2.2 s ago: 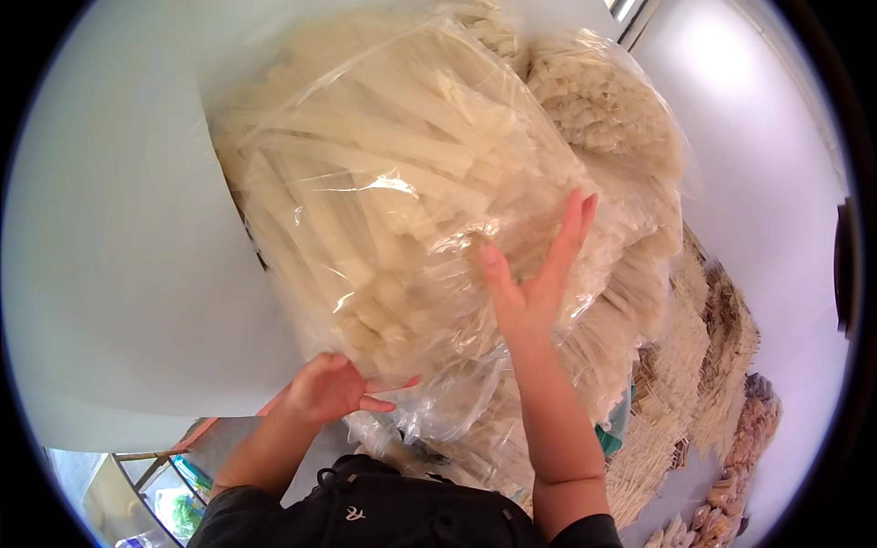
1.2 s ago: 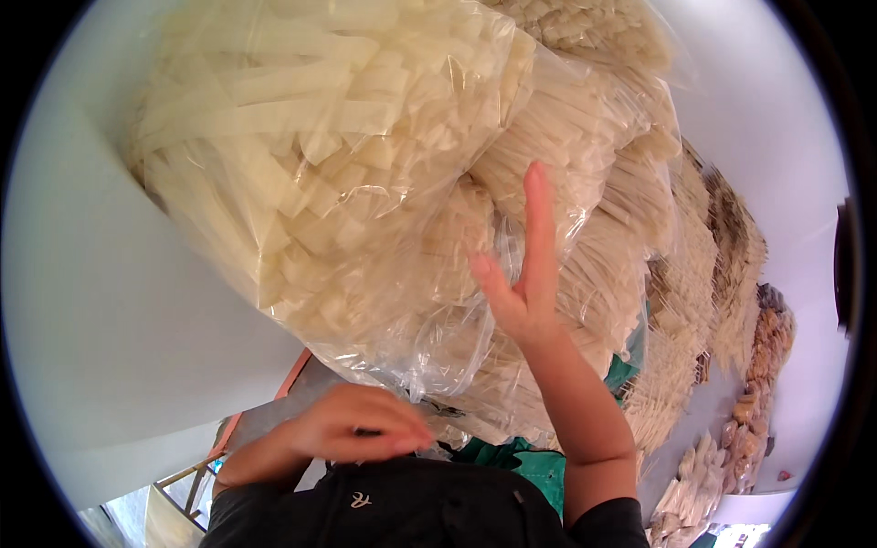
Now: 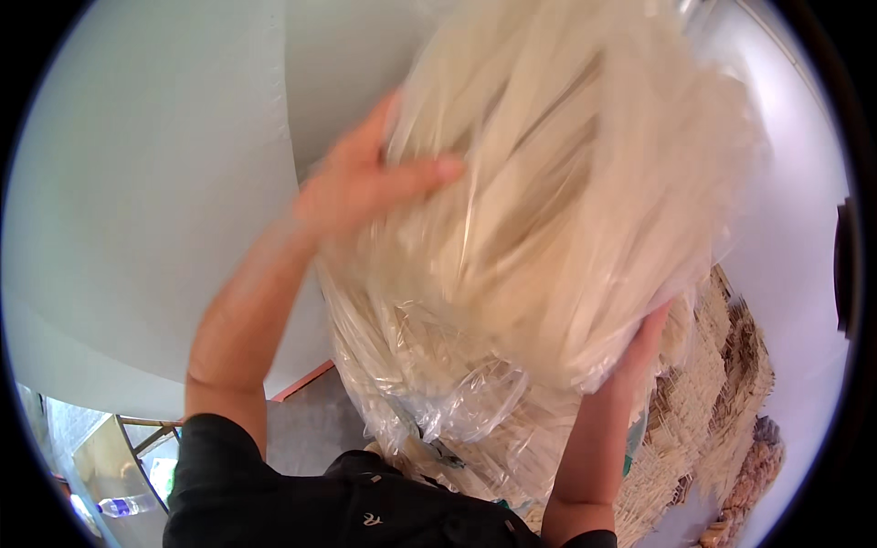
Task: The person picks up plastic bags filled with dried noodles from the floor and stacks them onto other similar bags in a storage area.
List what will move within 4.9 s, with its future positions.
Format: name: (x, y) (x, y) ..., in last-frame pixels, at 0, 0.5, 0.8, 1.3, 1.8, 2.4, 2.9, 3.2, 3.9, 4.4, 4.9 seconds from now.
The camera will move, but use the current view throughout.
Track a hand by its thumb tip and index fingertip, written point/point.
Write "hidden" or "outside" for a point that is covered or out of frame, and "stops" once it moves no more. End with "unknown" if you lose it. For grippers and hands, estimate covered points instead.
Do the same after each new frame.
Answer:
large clear bag of pale dried noodles: (562, 185) (443, 134) (486, 206) hidden hidden hidden hidden hidden hidden hidden hidden
left hand: (441, 181)/(424, 108) (470, 186)/(480, 123) (496, 278)/(525, 226) (489, 524)/(508, 513) outside outside outside unknown
right hand: (654, 290)/(657, 256) (476, 190)/(521, 141) (567, 321)/(577, 284) outside outside outside outside unknown

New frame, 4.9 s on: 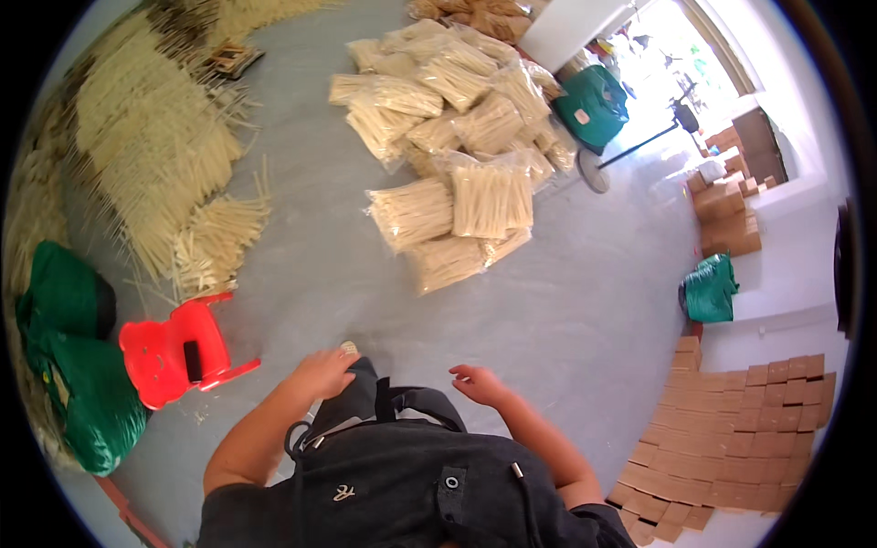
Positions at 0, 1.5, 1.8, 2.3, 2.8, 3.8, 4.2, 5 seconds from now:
left hand: (355, 379)/(359, 358) (557, 178)/(553, 181) (558, 192)/(558, 195) (591, 328)/(592, 330) (576, 313)/(574, 313) (558, 321)/(554, 325) (511, 182)/(506, 181) (518, 190)/(521, 189)
right hand: (456, 383)/(454, 372) (599, 208)/(593, 210) (581, 186)/(575, 188) (616, 203)/(617, 207) (639, 218)/(640, 223) (630, 216)/(631, 219) (506, 153)/(505, 151) (519, 159)/(516, 156)

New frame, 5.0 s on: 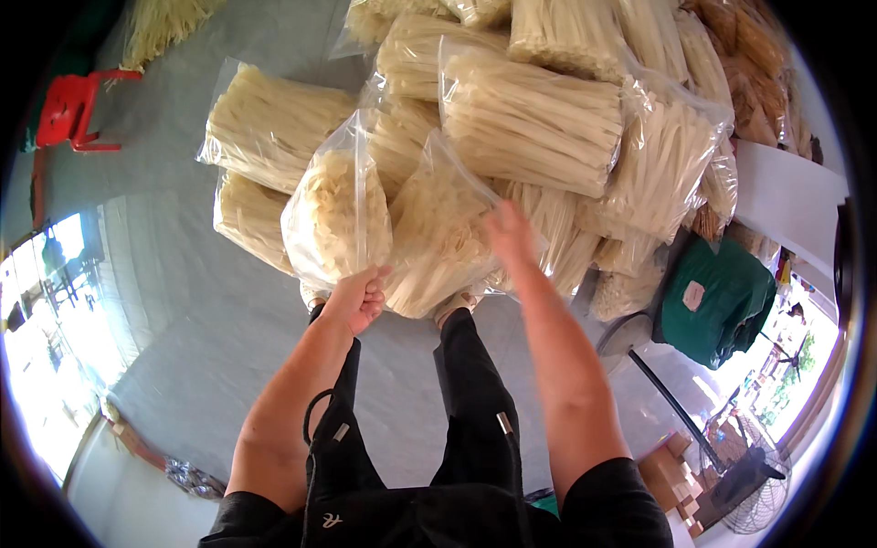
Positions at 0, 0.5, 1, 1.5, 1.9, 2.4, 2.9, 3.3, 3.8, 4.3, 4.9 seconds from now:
clear zip bag of dried noodles: (336, 212) (321, 223) (353, 223) (347, 211) (348, 216) (339, 219) (328, 225) (330, 226) (331, 232) (294, 280) (155, 417)
clear zip bag of dried noodles: (438, 233) (385, 228) (429, 234) (424, 234) (406, 248) (414, 264) (408, 250) (411, 248) (412, 249) (361, 309) (161, 418)
clear zip bag of dried noodles: (530, 121) (530, 121) (530, 121) (531, 122) (510, 148) (465, 144) (521, 151) (518, 159) (492, 175) (464, 273) (113, 409)
left hand: (375, 266)/(386, 272) (364, 292)/(370, 311) (407, 292)/(401, 317) (396, 284)/(396, 300) (400, 286)/(396, 297) (390, 289)/(384, 302) (367, 295)/(366, 312) (367, 297)/(366, 318) (371, 304)/(370, 323) (315, 359)/(321, 384) (177, 473)/(192, 482)
right hand: (488, 223)/(499, 212) (416, 269)/(423, 270) (409, 334)/(408, 326) (583, 140)/(617, 138) (453, 251)/(469, 186) (470, 226)/(520, 169) (554, 144)/(582, 115) (491, 107)/(522, 85) (448, 109)/(464, 115) (508, 307)/(507, 320) (125, 477)/(133, 477)

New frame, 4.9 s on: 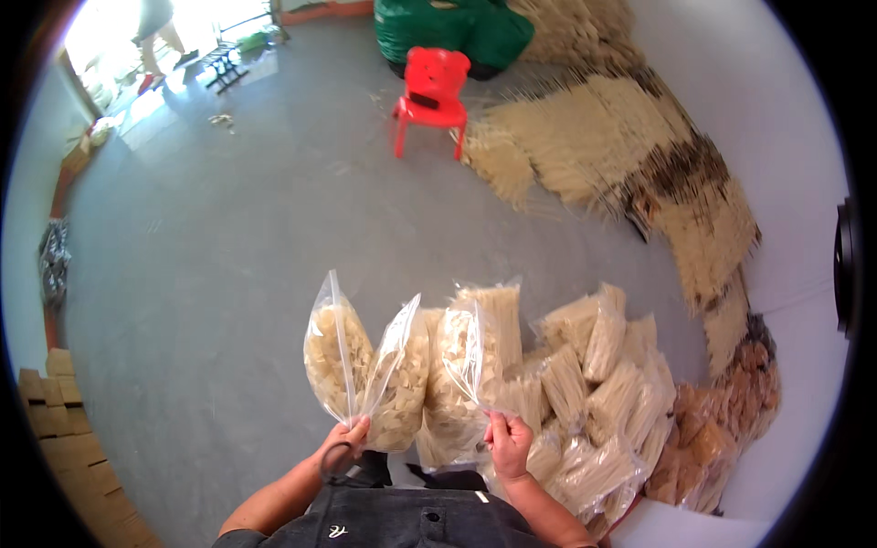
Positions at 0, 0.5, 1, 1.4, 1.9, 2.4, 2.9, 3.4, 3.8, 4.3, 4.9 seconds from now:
clear zip bag of dried noodles: (337, 353) (198, 310) (161, 180) (187, 104) (231, 43) outside outside outside outside outside outside
clear zip bag of dried noodles: (397, 384) (260, 302) (218, 160) (238, 84) (267, 37) outside outside outside outside outside outside
clear zip bag of dried noodles: (463, 370) (296, 236) (275, 75) (274, 25) outside outside outside outside outside outside outside
left hand: (366, 418)/(368, 434) (254, 352)/(263, 367) (198, 195)/(204, 206) (226, 102)/(228, 112) (246, 47)/(249, 53) (272, 1)/(272, 5) outside outside outside outside outside
right hand: (497, 416)/(488, 419) (352, 274)/(344, 276) (280, 82)/(281, 91) (294, 18)/(291, 24) outside outside outside outside outside outside outside

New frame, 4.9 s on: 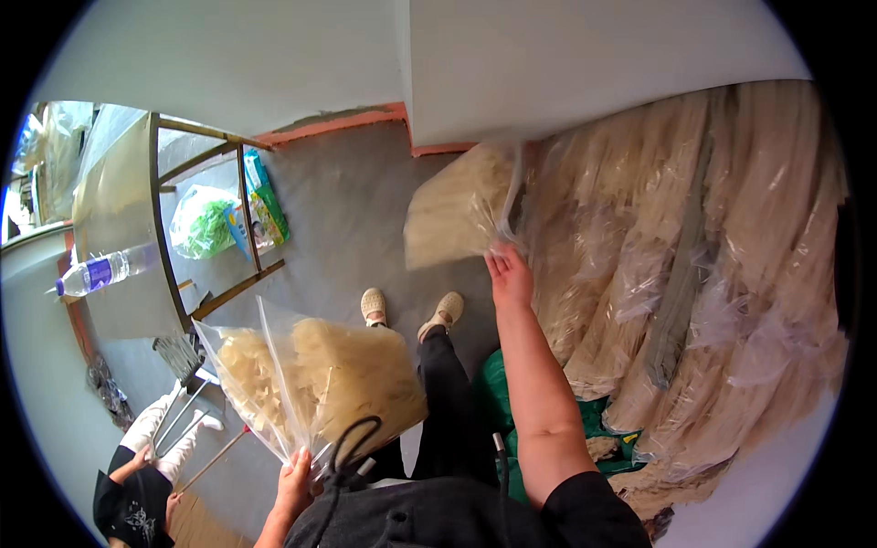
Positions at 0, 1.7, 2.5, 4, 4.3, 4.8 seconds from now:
clear zip bag of dried noodles: (251, 381) (260, 379) (256, 373) (258, 362) (265, 363) (272, 343)
clear zip bag of dried noodles: (349, 377) (334, 392) (338, 383) (351, 370) (358, 367) (357, 352)
clear zip bag of dried noodles: (463, 205) (452, 258) (447, 266) (468, 269) (487, 211) (487, 211)
left hand: (305, 452)/(311, 463) (319, 450)/(324, 461) (316, 444)/(320, 455) (316, 440)/(320, 453) (330, 442)/(328, 447) (323, 413)/(332, 426)
right hand: (509, 248)/(505, 244) (477, 302)/(472, 300) (474, 312)/(467, 316) (517, 254)/(517, 258) (515, 210)/(517, 203) (388, 416)/(400, 385)

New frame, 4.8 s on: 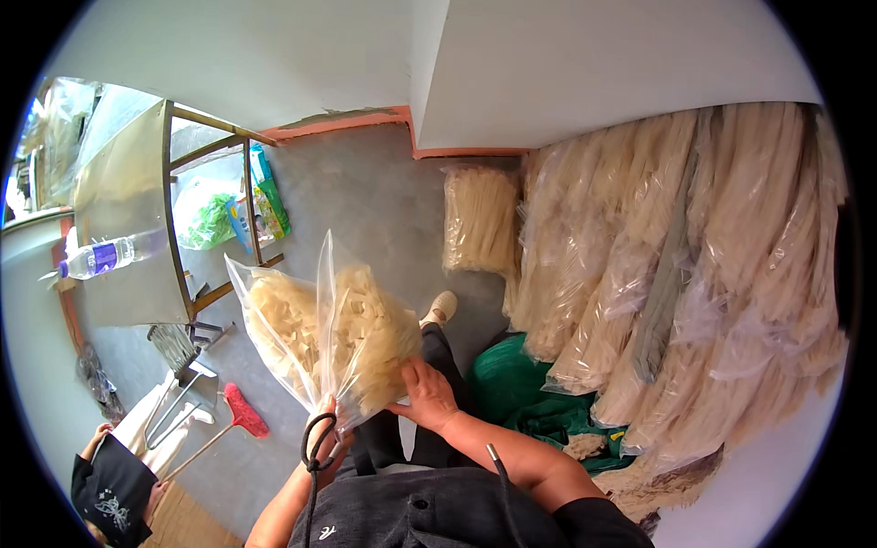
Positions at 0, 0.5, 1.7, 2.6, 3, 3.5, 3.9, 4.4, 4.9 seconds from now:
clear zip bag of dried noodles: (282, 329) (274, 331) (300, 338) (349, 325) (351, 305) (351, 300) (492, 290) (447, 311) (413, 415)
clear zip bag of dried noodles: (370, 336) (376, 316) (409, 250) (441, 215) stops
left hand: (329, 398)/(338, 411) (320, 386)/(333, 399) (297, 394)/(318, 401) (315, 382)/(339, 394) (304, 341)/(324, 357) (398, 333)/(407, 361) (457, 376)/(467, 401) (470, 415)/(460, 445) (427, 463)/(438, 486)
right hand: (390, 403)/(402, 372) (387, 394)/(388, 393) (470, 241)/(474, 241) (598, 328)/(609, 331) (579, 325)/(595, 328) (556, 336)/(573, 323) (448, 367)/(495, 316) (449, 407)/(454, 380) (467, 425)/(484, 397)

